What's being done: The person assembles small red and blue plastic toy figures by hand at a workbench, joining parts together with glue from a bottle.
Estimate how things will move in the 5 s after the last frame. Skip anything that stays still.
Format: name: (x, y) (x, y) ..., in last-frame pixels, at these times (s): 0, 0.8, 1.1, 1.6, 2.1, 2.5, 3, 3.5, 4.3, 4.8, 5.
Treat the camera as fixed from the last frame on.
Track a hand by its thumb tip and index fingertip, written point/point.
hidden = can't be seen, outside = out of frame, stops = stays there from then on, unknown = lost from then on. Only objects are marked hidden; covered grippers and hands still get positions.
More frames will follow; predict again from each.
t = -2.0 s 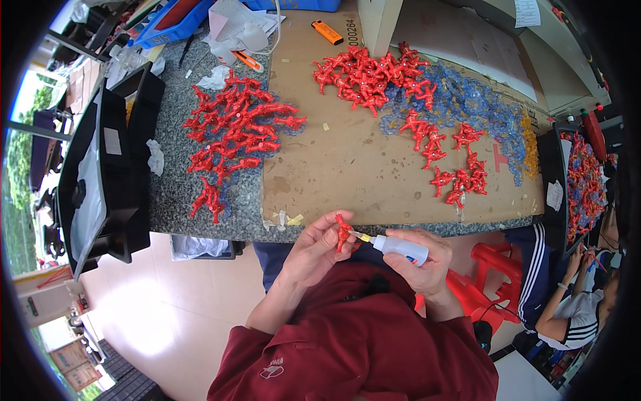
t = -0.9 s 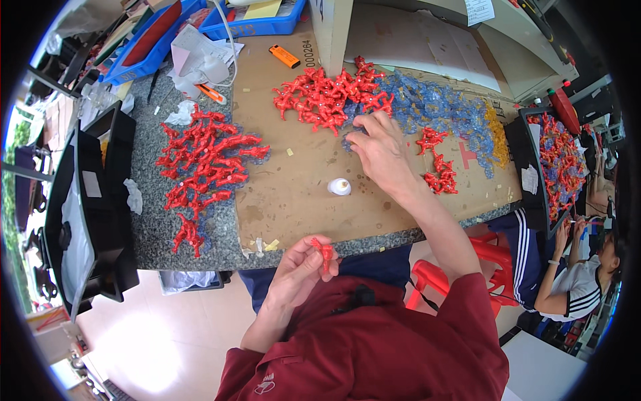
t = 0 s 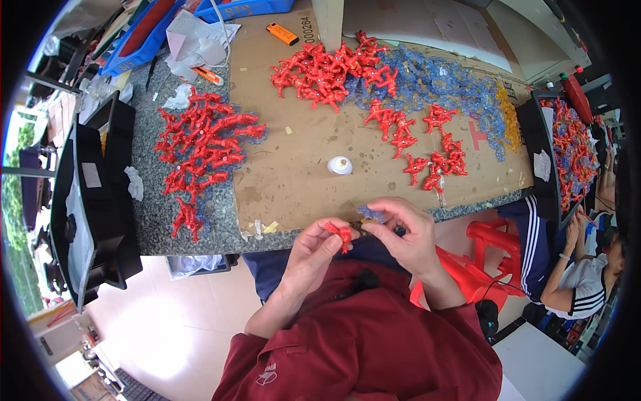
white glue bottle: (340, 165) (340, 165) (340, 165) (340, 165) (340, 165) (340, 165) (340, 165) (340, 165) (349, 176) (370, 180) (384, 175)
red toy figure: (342, 236) (345, 249) (347, 250) (346, 256) (336, 261) (336, 267) (335, 268) (298, 243) (218, 201) stops
translucent blue plastic part: (371, 215) (368, 251) (367, 252) (362, 261) (349, 273) (345, 274) (347, 276) (315, 237) hidden hidden hidden
red toy figure: hidden hidden hidden hidden hidden hidden hidden hidden hidden (343, 132) (348, 146)
red toy figure: hidden hidden hidden hidden hidden hidden hidden hidden hidden (346, 149) (353, 166)
red toy figure: hidden hidden hidden hidden hidden hidden hidden hidden hidden (364, 136) (347, 146)
left hand: (337, 238)/(345, 223) (346, 250)/(347, 242) (347, 251)/(348, 243) (348, 261)/(348, 250) (337, 269)/(335, 257) (336, 271)/(335, 263) (341, 272)/(338, 263) (299, 244)/(295, 234) (330, 116)/(322, 84) (343, 163)/(337, 135) (342, 178)/(339, 160)
right hand: (368, 230)/(368, 209) (373, 250)/(366, 239) (371, 252)/(366, 241) (363, 263)/(363, 250) (355, 273)/(356, 260) (352, 274)/(354, 261) (354, 272)/(354, 262) (350, 254)/(353, 233) (347, 186)/(354, 166) (364, 190)/(375, 167) (373, 186)/(386, 161)

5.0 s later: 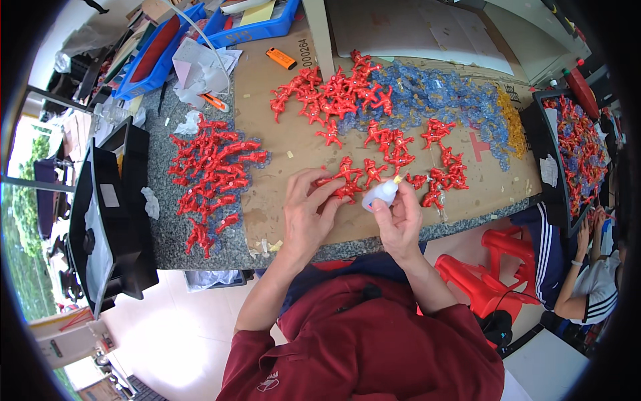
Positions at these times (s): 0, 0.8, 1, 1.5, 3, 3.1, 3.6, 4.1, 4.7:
white glue bottle: (381, 195) (379, 252) (378, 254) (381, 255) (340, 223) stops
red toy figure: (324, 183) (324, 241) (324, 241) (325, 240) (325, 247) (328, 247) (337, 246) (346, 262) (335, 275)
translucent blue plastic part: hidden hidden hidden hidden (404, 130) (398, 125) (364, 246) (370, 266) (360, 282)
red toy figure: (347, 168) (317, 178) stops
left hand: (342, 199)/(339, 182) (311, 240)/(331, 228) (311, 240)/(332, 229) (315, 242)/(335, 227) (318, 252)/(331, 234) (319, 252)/(331, 234) (329, 251)/(343, 235) (341, 266)/(349, 253) (334, 278)/(336, 268)
right hand: (372, 205)/(384, 181) (366, 262)/(373, 235) (364, 262)/(371, 237) (368, 263)/(375, 238) (403, 132)/(406, 122) (405, 139)/(409, 129) (373, 253)/(369, 237) (375, 263)/(371, 252) (363, 280)/(360, 271)

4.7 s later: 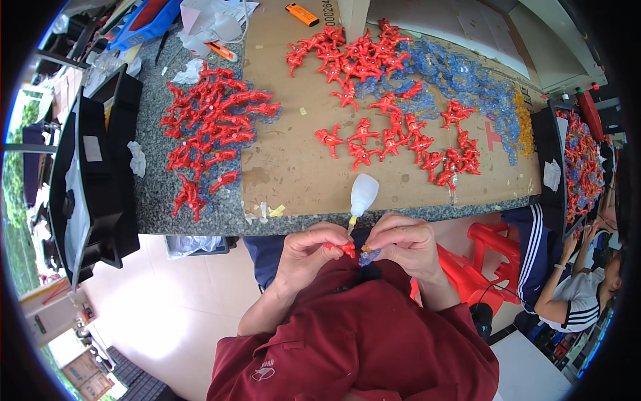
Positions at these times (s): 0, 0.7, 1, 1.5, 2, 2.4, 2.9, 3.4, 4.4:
white glue bottle: (364, 193) (364, 193) (364, 193) (364, 193) (364, 193) (364, 193) (364, 193) (364, 193) (400, 192)
red toy figure: (342, 248) (301, 246) (319, 248) (326, 250) (332, 250) (331, 256) (327, 263) (325, 266) (248, 162)
translucent blue plastic part: (369, 257) (357, 230) (345, 256) (347, 253) (350, 254) (350, 260) (340, 277) (340, 274) hidden
left hand: (340, 251)/(343, 240) (302, 249)/(304, 237) (320, 250)/(320, 242) (325, 249)/(328, 244) (330, 248)/(334, 246) (334, 254)/(333, 251) (331, 269)/(327, 265) (333, 270)/(330, 264) (326, 158)/(333, 138)
right hand: (372, 255)/(370, 245) (362, 228)/(357, 216) (349, 255)/(343, 246) (350, 255)/(345, 243) (353, 254)/(351, 243) (349, 258)/(351, 246) (345, 270)/(346, 262) (342, 270)/(343, 261) (400, 201)/(388, 177)

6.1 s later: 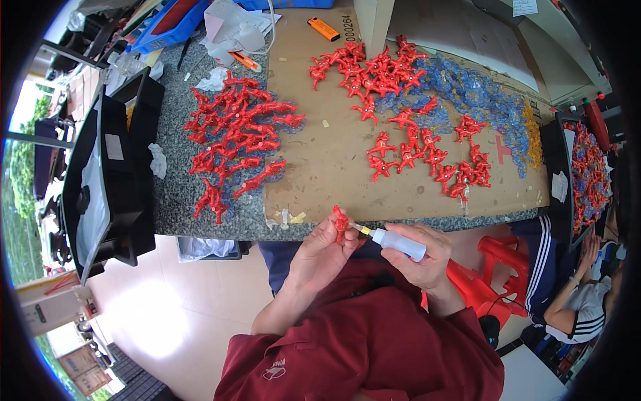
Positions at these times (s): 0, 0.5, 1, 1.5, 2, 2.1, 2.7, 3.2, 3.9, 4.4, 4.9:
white glue bottle: (400, 244) (403, 245) (406, 210) (387, 192) stops
red toy figure: (340, 222) (344, 223) (341, 223) (337, 220) (340, 221) (340, 221) (343, 219) (344, 219) (364, 230) (362, 233) (369, 250)
translucent blue plastic part: hidden hidden hidden hidden hidden hidden (445, 132) (442, 178) (398, 231) (391, 247) (388, 261)
left hand: (327, 221)/(343, 215) (330, 224)/(348, 215) (328, 228)/(347, 213) (327, 223)/(339, 208) (327, 224)/(349, 207) (327, 225)/(350, 208) (333, 220)/(351, 206) (334, 220)/(348, 207) (352, 231)/(366, 221) (352, 236)/(363, 224) (365, 254)/(368, 242)
right hand: (382, 252)/(392, 225) (385, 254)/(393, 227) (392, 216)/(399, 193) (422, 178)/(431, 155) (449, 133)/(453, 125) (455, 133)/(459, 126) (444, 134)/(445, 124) (450, 174)/(449, 170) (394, 233)/(396, 215) (395, 249)/(389, 223) (388, 265)/(390, 251)

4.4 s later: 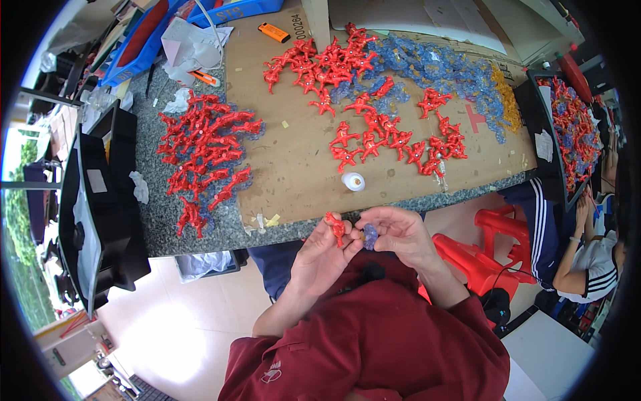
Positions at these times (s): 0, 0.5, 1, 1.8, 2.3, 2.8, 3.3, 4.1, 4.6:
white glue bottle: (354, 181) (354, 181) (354, 181) (354, 181) (354, 181) (354, 181) (354, 181) (379, 187) (386, 202)
red toy figure: (335, 227) (346, 242) (350, 246) (341, 253) (340, 258) (344, 254) (288, 216) (253, 197) (253, 197)
translucent blue plastic part: (370, 236) (368, 251) (369, 253) (359, 261) (355, 268) (361, 261) (303, 210) (261, 198) (261, 198)
red toy figure: (346, 156) (346, 156) (346, 156) (346, 156) (346, 156) (346, 156) (346, 156) (350, 181) (321, 215)
left hand: (326, 231)/(336, 217) (343, 247)/(344, 234) (349, 250)/(349, 238) (345, 261)/(340, 252) (342, 262)/(337, 255) (351, 259)/(349, 251) (302, 227)/(292, 216) (347, 190)/(345, 170) (321, 216)/(323, 202)
right hand: (374, 237)/(363, 212) (369, 255)/(367, 240) (370, 259)/(368, 244) (358, 265)/(360, 246) (356, 269)/(358, 254) (359, 260)/(361, 249) (367, 223)/(371, 202) (374, 195)/(383, 173) (380, 210)/(385, 180)

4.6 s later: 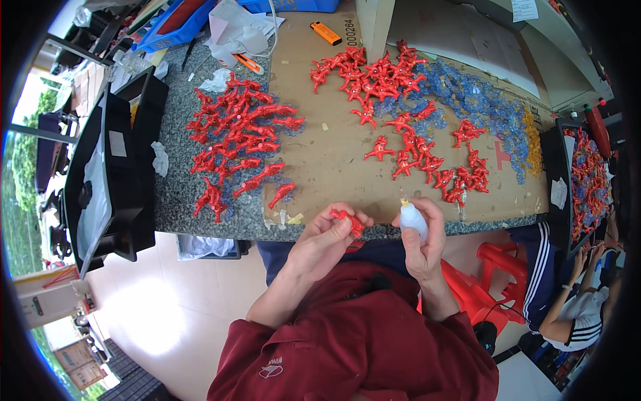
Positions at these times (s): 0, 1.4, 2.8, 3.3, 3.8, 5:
white glue bottle: (413, 221) (403, 251) (365, 187) stops
red toy figure: (349, 222) (345, 231) (350, 230) (344, 234) (351, 234) (368, 250)
translucent blue plastic part: hidden hidden hidden (440, 155) (396, 197) (388, 263)
left hand: (348, 222)/(352, 209) (334, 231)/(346, 220) (340, 233)/(354, 219) (335, 238)/(350, 221) (342, 236)/(353, 226) (366, 257)/(364, 242)
right hand: (405, 227)/(413, 200) (386, 258)/(397, 233) (449, 131)/(455, 121) (450, 161)/(451, 149) (401, 214)/(403, 203) (389, 268)/(390, 258)

